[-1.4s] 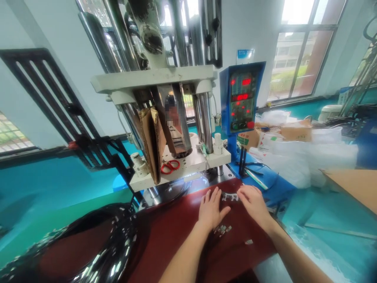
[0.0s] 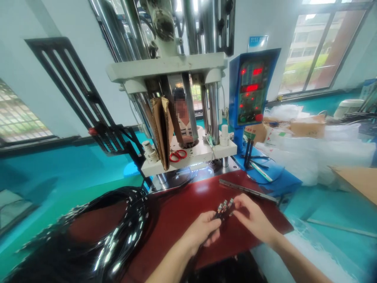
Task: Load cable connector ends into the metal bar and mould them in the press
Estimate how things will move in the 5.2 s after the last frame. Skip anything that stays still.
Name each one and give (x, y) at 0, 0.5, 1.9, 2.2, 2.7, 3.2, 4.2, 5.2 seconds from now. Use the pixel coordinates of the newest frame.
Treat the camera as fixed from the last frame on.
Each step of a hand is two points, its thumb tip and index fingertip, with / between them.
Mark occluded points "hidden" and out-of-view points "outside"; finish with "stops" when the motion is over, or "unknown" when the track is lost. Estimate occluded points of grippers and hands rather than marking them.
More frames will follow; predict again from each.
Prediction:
long metal bar: (249, 191) (249, 191) (215, 203) (214, 202) (217, 202) (215, 203) (213, 205) (211, 206)
bunch of black cables with metal connectors: (220, 214) (216, 215) (213, 221) (213, 221) (206, 216) (210, 216) (200, 216) (202, 216)
left hand: (222, 222)/(222, 225) (223, 213)/(223, 221) (218, 221)/(218, 230) (218, 220)/(218, 232) (211, 209)/(214, 218) (220, 220)/(217, 222) (207, 207)/(209, 216) (200, 202)/(201, 209)
right hand: (236, 210)/(233, 204) (216, 197)/(206, 194) (223, 209)/(216, 209) (222, 212)/(217, 207) (224, 210)/(219, 204) (223, 212)/(218, 204) (221, 211)/(217, 204) (220, 212)/(215, 206)

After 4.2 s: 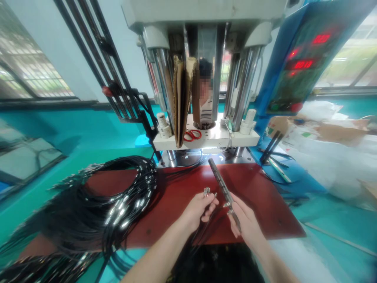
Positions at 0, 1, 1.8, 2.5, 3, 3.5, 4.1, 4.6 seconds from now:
long metal bar: (225, 193) (223, 195) (220, 196) (214, 196) (220, 197) (217, 197) (216, 197) (210, 196)
left hand: (217, 194)/(218, 202) (210, 188)/(210, 194) (208, 185)/(205, 193) (212, 191)/(207, 197) (194, 181)/(194, 186) (207, 189)/(203, 193) (200, 183)/(197, 190) (201, 188)/(197, 191)
right hand: (233, 202)/(226, 193) (230, 202)/(224, 194) (229, 204)/(223, 195) (222, 207)/(216, 196) (229, 203)/(223, 194) (225, 204)/(219, 196) (226, 205)/(220, 195) (223, 205)/(216, 197)

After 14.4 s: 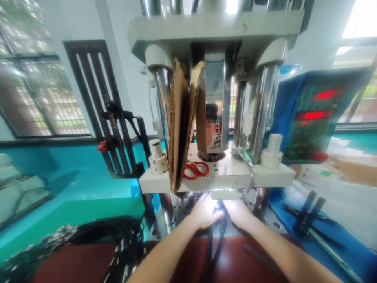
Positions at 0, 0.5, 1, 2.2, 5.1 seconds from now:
bunch of black cables with metal connectors: (217, 223) (217, 222) (217, 219) (216, 222) (208, 245)
left hand: (223, 212)/(223, 198) (225, 208)/(226, 194) (209, 201)/(206, 190) (215, 205)/(208, 188) unknown

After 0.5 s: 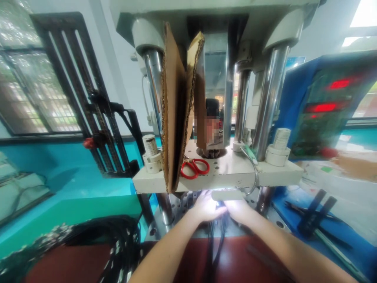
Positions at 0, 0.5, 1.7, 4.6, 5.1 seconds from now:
bunch of black cables with metal connectors: (218, 222) (218, 218) (217, 222) (208, 248) (208, 248)
left hand: (227, 208)/(227, 192) (209, 200)/(206, 189) (216, 205)/(208, 186) unknown

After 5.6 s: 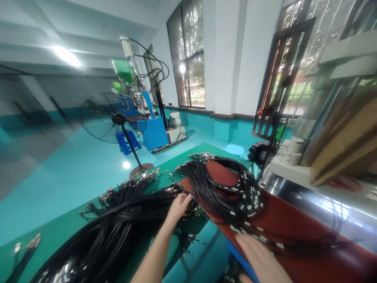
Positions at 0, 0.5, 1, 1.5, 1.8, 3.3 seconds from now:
large coiled bundle of black cables: (218, 195) (211, 188) (208, 188) (204, 186) stops
left hand: (190, 194)/(188, 195) (192, 187)/(187, 189) (192, 187)/(189, 187) (189, 186)/(190, 190) (187, 184)/(190, 188) (173, 186)/(172, 187)
right hand: (235, 256)/(229, 225) (200, 206)/(209, 182) (203, 202)/(203, 190) (203, 203)/(201, 190) (189, 189)/(193, 174) (203, 175)/(200, 168)

